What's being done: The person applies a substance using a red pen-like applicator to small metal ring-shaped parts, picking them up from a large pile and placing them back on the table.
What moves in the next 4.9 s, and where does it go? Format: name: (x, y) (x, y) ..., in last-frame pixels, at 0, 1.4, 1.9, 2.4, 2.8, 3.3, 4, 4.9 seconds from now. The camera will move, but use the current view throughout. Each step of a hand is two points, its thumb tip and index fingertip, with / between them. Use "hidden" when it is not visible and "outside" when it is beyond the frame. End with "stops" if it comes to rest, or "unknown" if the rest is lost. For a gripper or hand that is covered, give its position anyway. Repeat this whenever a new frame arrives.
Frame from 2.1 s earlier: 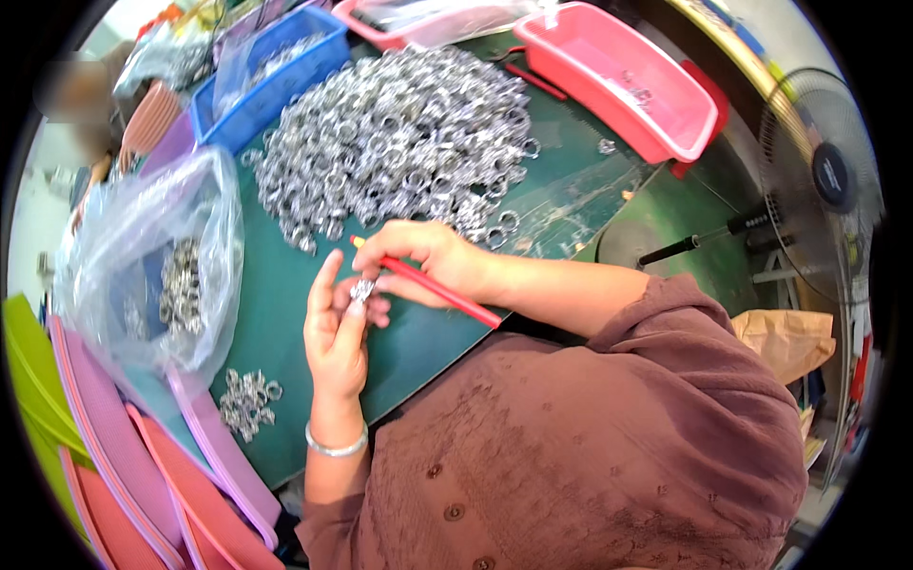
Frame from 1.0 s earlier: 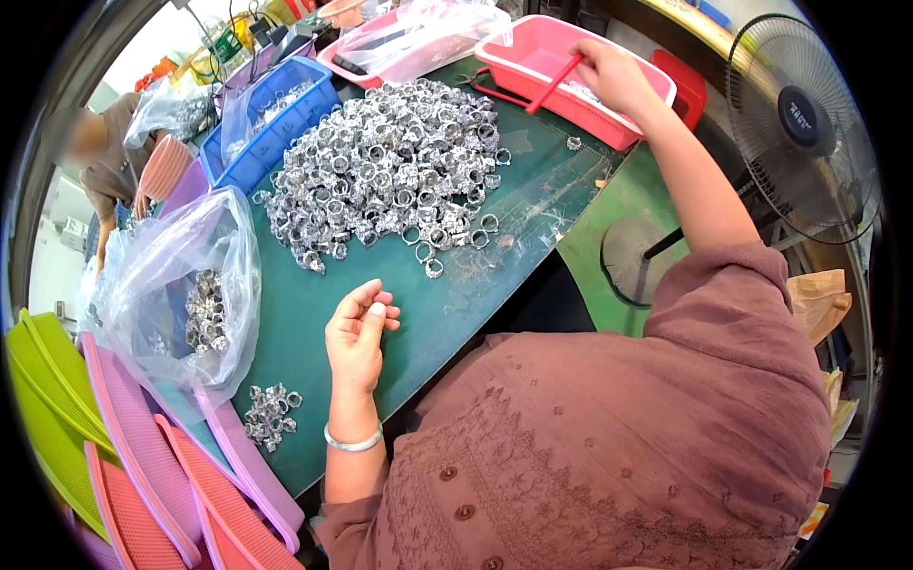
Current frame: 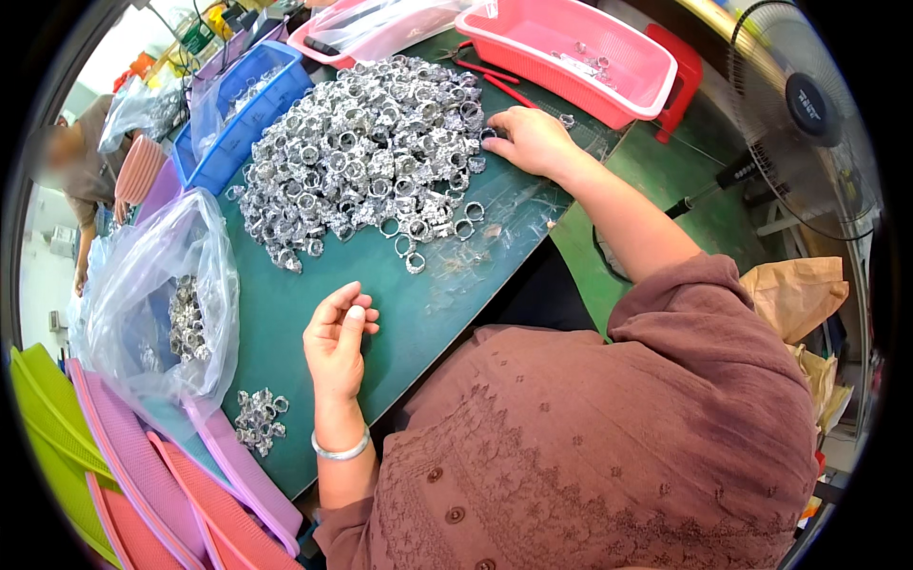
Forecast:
right hand: (492, 146)/(495, 128) (274, 185)/(255, 163) (319, 254)/(295, 242) (343, 279)/(325, 270) (343, 280)/(319, 269) (337, 288)/(312, 276) (336, 288)/(313, 282) (332, 255)/(312, 251)

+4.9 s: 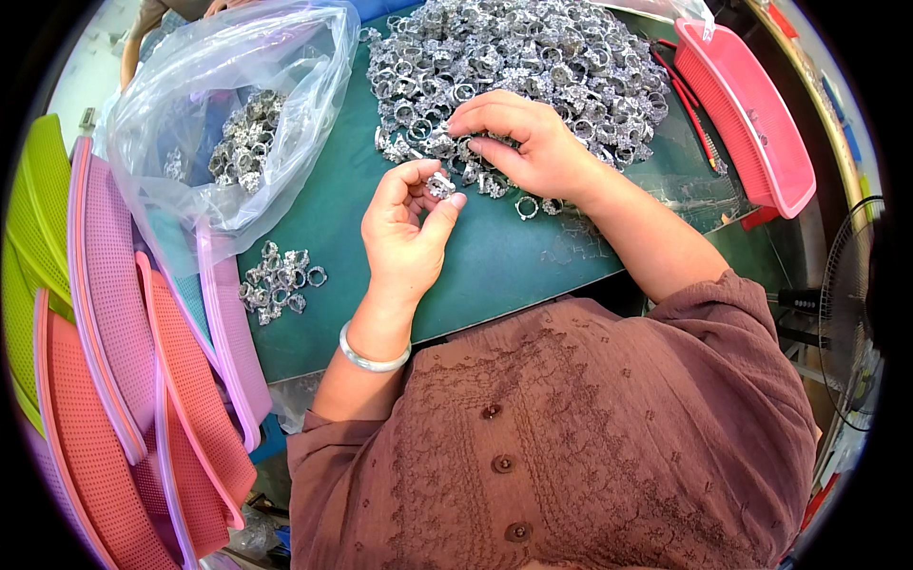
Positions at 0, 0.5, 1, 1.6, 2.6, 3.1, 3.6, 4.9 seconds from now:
silver metal ring: (439, 185) (440, 186) (406, 191) hidden (415, 207) (417, 206) (419, 206) (408, 209)
silver metal ring: hidden hidden (456, 163) (446, 168) (446, 179) (447, 179) (448, 179) hidden
left hand: (460, 201)/(438, 163) (457, 200)/(435, 168) (417, 188)/(412, 162) (439, 183)/(437, 166) (460, 198)/(427, 154) (463, 200)/(430, 156) (460, 200)/(430, 155) (383, 171)/(401, 169)
right hand: (476, 146)/(461, 131) (469, 174)/(464, 164) (484, 170)/(473, 162) (467, 184)/(463, 177) (468, 191)/(456, 161) (467, 192)/(453, 164) (468, 192)/(453, 166) (458, 149)/(455, 135)

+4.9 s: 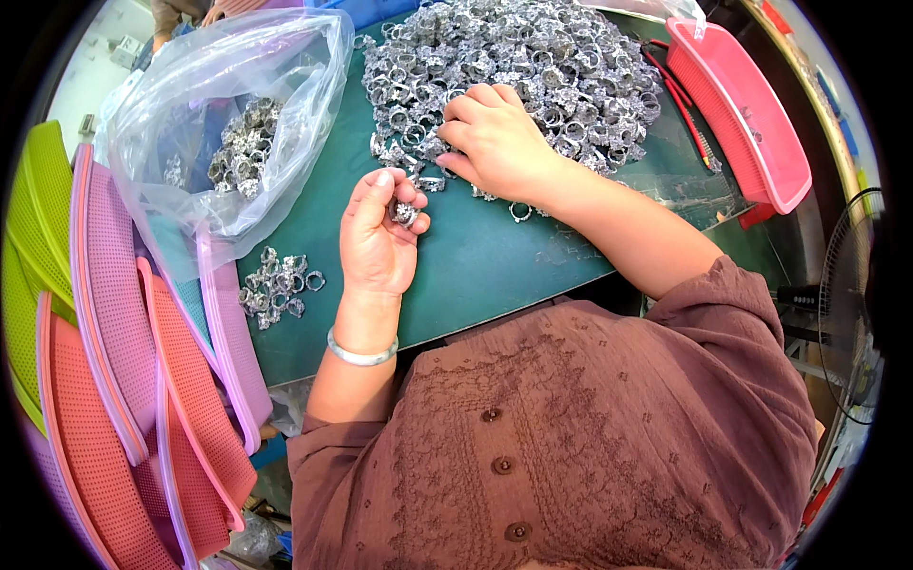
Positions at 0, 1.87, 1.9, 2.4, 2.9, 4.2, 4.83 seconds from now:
left hand: (379, 176)/(397, 174) (446, 195)/(433, 159) (446, 196)/(433, 159) (449, 199)/(433, 159) (447, 199)/(435, 160) (446, 198)/(435, 160) (451, 202)/(398, 142)
right hand: (453, 154)/(450, 140) (456, 185)/(438, 166) (456, 185)/(438, 166) (455, 188)/(438, 167) (455, 187)/(439, 167) (457, 186)/(440, 165) (468, 151)/(454, 146)

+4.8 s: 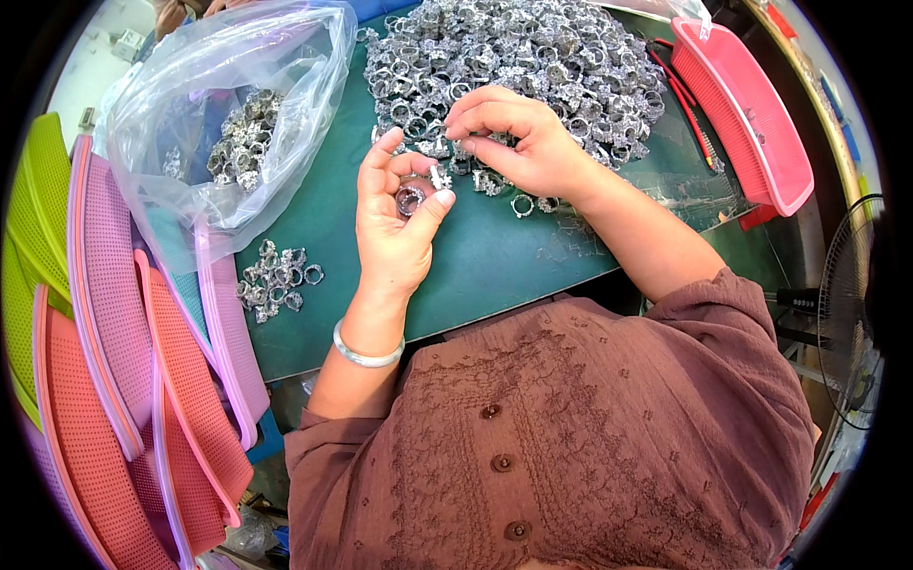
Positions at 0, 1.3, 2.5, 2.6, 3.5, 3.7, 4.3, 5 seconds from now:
left hand: (452, 196)/(400, 135) (398, 171)/(407, 163) (439, 190)/(436, 181) (439, 190)/(435, 183) (439, 189)/(433, 183) (439, 188)/(432, 181) (439, 188)/(432, 177) (441, 183)/(435, 164)
right hand: (471, 145)/(456, 139) (457, 164)/(450, 148) (460, 167)/(443, 154) (464, 172)/(443, 155) (460, 181)/(440, 159) (460, 181)/(441, 160) (459, 181)/(439, 152) (461, 180)/(428, 133)

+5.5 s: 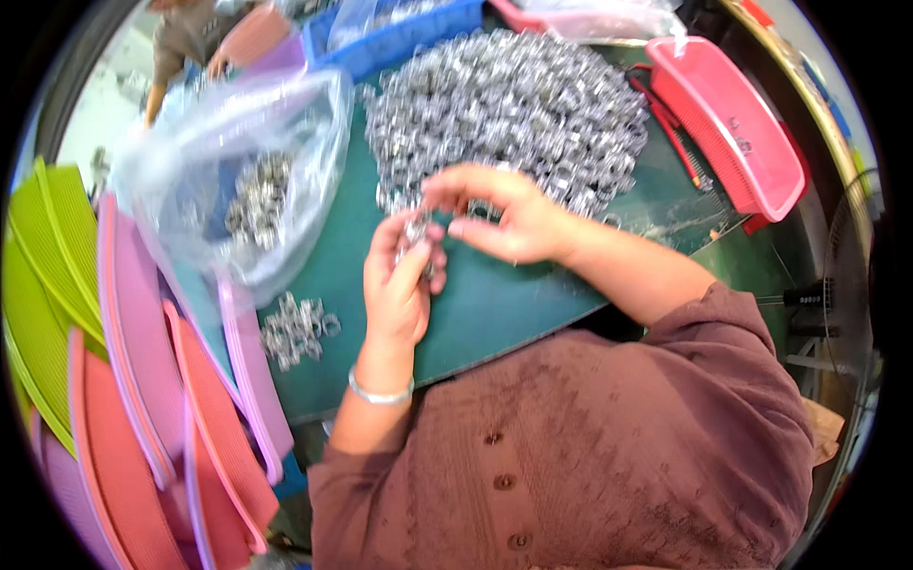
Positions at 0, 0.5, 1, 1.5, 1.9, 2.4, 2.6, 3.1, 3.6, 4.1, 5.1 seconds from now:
left hand: (426, 241)/(416, 211) (261, 193)/(261, 181) (316, 225)/(292, 194) (395, 321)/(360, 290) (394, 321)/(360, 288) (395, 319)/(365, 289) (395, 320)/(366, 289) (396, 318)/(368, 290) (395, 321)/(363, 294) (394, 308)/(367, 281) (427, 261)/(421, 232)
right hand: (459, 227)/(431, 189) (471, 157)/(486, 150) outside (560, 18)/(550, 1) (561, 18)/outside (560, 17)/outside (559, 16)/outside (561, 15)/outside (559, 16)/outside (534, 8)/outside (450, 252)/(437, 245)

